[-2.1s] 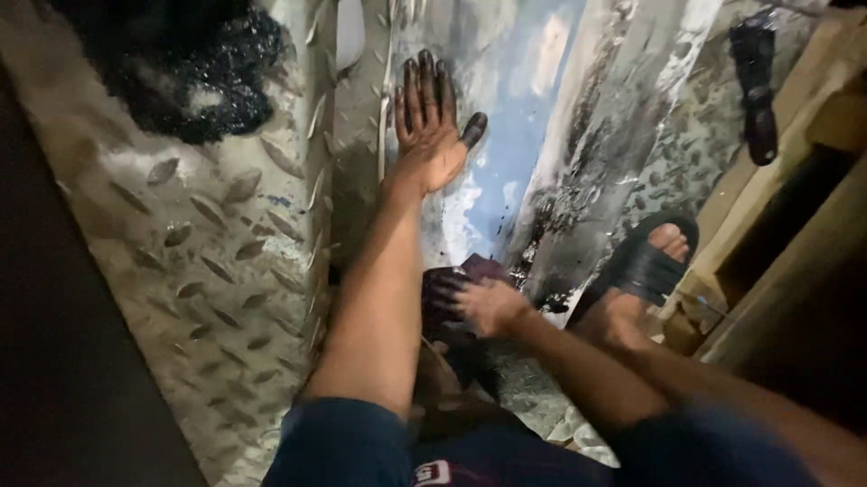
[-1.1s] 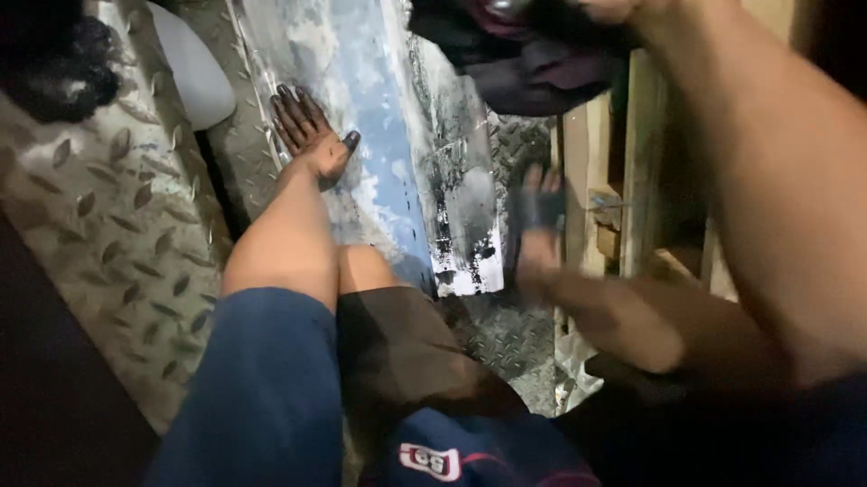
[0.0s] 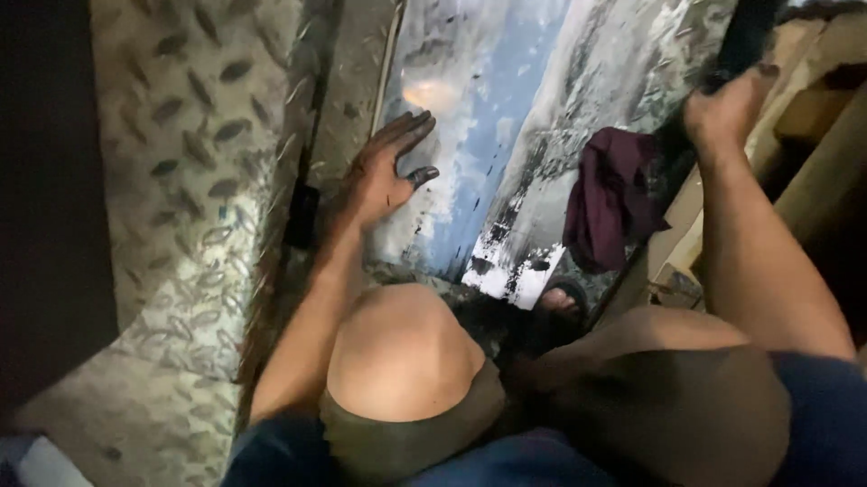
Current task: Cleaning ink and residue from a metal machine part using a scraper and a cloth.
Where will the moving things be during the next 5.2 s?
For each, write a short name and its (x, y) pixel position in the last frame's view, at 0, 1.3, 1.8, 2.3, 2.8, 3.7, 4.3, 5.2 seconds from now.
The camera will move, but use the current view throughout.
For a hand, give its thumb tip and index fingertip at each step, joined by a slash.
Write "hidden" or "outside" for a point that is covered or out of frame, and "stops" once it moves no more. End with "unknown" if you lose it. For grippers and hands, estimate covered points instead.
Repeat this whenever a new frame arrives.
black scraper: (734, 61) (490, 257) (487, 261) (494, 256) (513, 215) (511, 215) (518, 188) (523, 173)
left hand: (435, 180)/(434, 128) (441, 257)/(426, 210) (442, 259)/(431, 206) (425, 238)/(427, 199) (436, 250)/(426, 202) (435, 257)/(428, 204) (441, 264)/(414, 204) (437, 259)/(427, 212)
right hand: (706, 94)/(720, 83) (508, 267)/(498, 247) (508, 263)/(497, 245) (511, 260)/(498, 241) (523, 231)/(513, 208) (528, 223)/(514, 199) (511, 211)/(512, 179) (538, 198)/(524, 158)

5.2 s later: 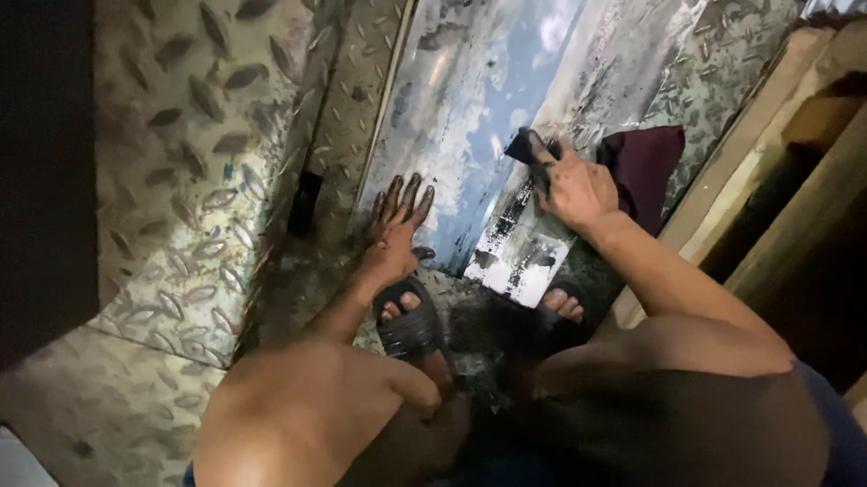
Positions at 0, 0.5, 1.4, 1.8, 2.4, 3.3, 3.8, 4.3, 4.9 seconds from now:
black scraper: (536, 160) (553, 150) (546, 142) (459, 206) (451, 218) (525, 87) (471, 114) (679, 71) (687, 113)
left hand: (441, 245)/(438, 190) (439, 234)/(420, 175) (409, 236)/(412, 164) (406, 210)/(412, 163) (394, 217)/(407, 166) (418, 237)/(408, 170) (421, 240)/(431, 177) (416, 228)/(427, 166) (442, 234)/(428, 169)
right hand: (550, 186)/(538, 146) (546, 181)/(552, 144) (571, 169)/(564, 140) (463, 207)/(474, 203) (453, 222)/(441, 212) (522, 101)/(526, 40) (469, 118)/(480, 123) (681, 59)/(685, 58) (622, 205)/(628, 159)

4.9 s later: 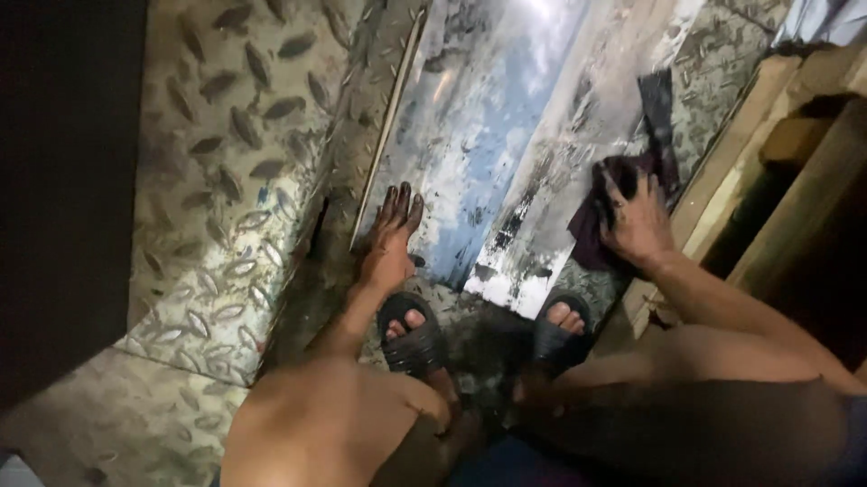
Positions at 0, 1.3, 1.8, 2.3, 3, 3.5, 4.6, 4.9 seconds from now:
maroon cloth: (612, 206) (518, 116) (484, 250) (505, 199) (490, 253) (526, 167) (583, 193) (679, 171)
left hand: (432, 254)/(417, 192) (413, 276)/(413, 208) (428, 265)/(417, 198) (417, 266)/(423, 198) (432, 258)/(422, 195) (435, 289)/(424, 209) (399, 230)/(373, 201) (438, 225)/(423, 188)
right hand: (602, 219)/(605, 176) (494, 177)/(486, 164) (496, 279)/(468, 272) (501, 249)/(500, 239) (491, 280)/(495, 275) (520, 209)/(525, 207) (553, 173)/(562, 163) (666, 110)/(678, 108)

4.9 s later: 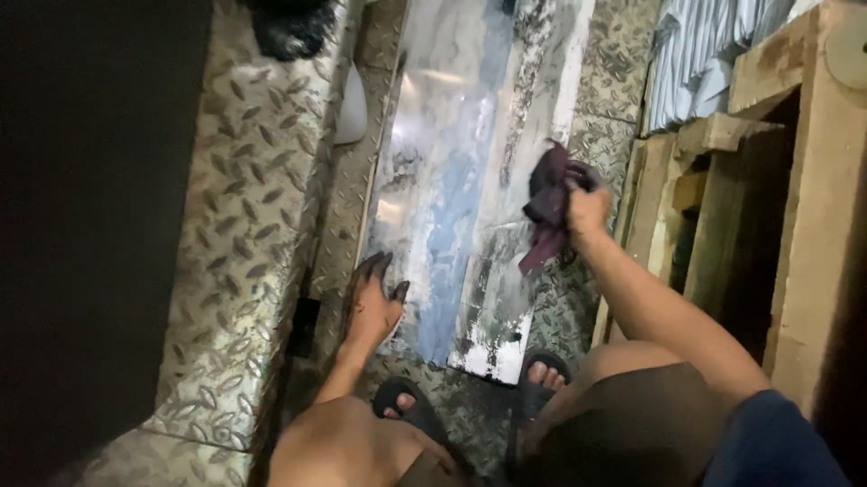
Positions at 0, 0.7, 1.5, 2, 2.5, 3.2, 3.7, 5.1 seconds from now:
maroon cloth: (550, 206) (558, 71) outside outside outside outside outside outside
black scraper: (558, 193) (558, 193) (558, 193) (558, 193) (558, 193) (558, 193) (558, 193) outside
left hand: (406, 286)/(390, 259) (459, 94)/(432, 50) (464, 117)/(412, 54) (451, 122)/(410, 57) (472, 127)/(419, 70) (458, 120)/(431, 45) (470, 104)/(453, 97) (479, 113)/(461, 111)
right hand: (560, 171)/(572, 168) (577, 35)/(585, 32) outside outside outside outside outside outside

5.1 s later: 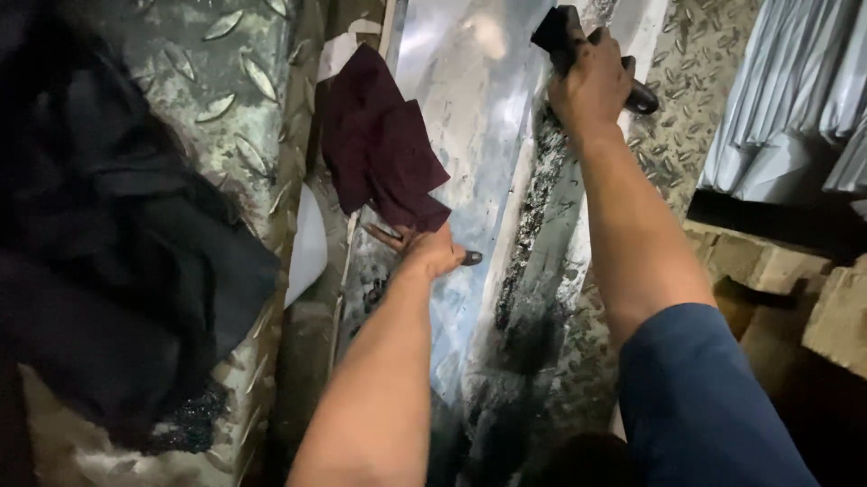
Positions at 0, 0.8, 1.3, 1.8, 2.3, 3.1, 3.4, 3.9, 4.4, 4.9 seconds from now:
black scraper: (585, 57) (564, 27) (561, 20) outside outside outside outside outside outside outside
left hand: (466, 247)/(444, 230) (467, 255)/(454, 225) (456, 260)/(446, 231) (472, 257)/(440, 232) (461, 262)/(450, 235) (461, 265)/(444, 233) (458, 272)/(447, 239) (474, 268)/(433, 229) (472, 264)/(446, 237) (481, 263)/(457, 229)
right hand: (564, 74)/(572, 23) (543, 68)/(546, 28) (545, 38)/outside outside outside outside outside outside outside outside

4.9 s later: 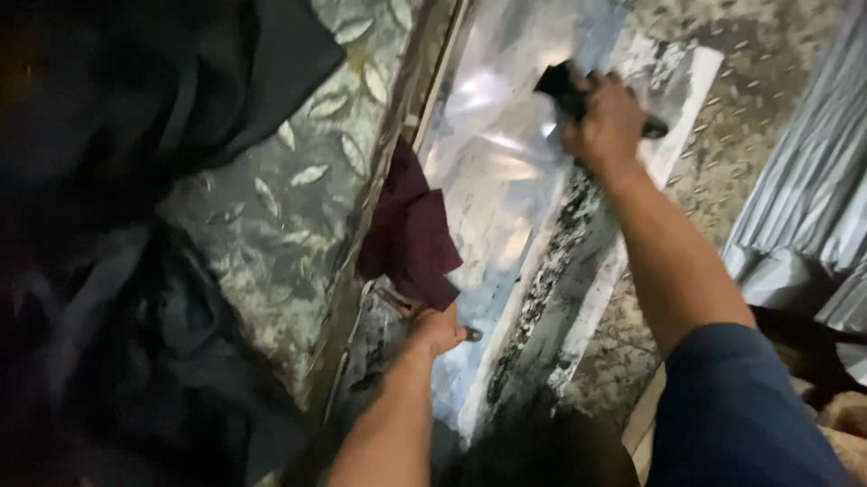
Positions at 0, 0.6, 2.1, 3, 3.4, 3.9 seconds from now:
black scraper: (588, 100) (621, 110) (589, 164) (580, 175) (573, 95) hidden
left hand: (472, 332)/(456, 293) (452, 330)/(446, 305) (455, 310)/(447, 309) (462, 318)/(434, 275) (433, 325)/(421, 304) (444, 323)/(431, 285)
right hand: (573, 118)/(569, 64) (602, 119)/(605, 69) (561, 181)/(564, 155) (559, 200)/(554, 165) (624, 28)/outside unknown

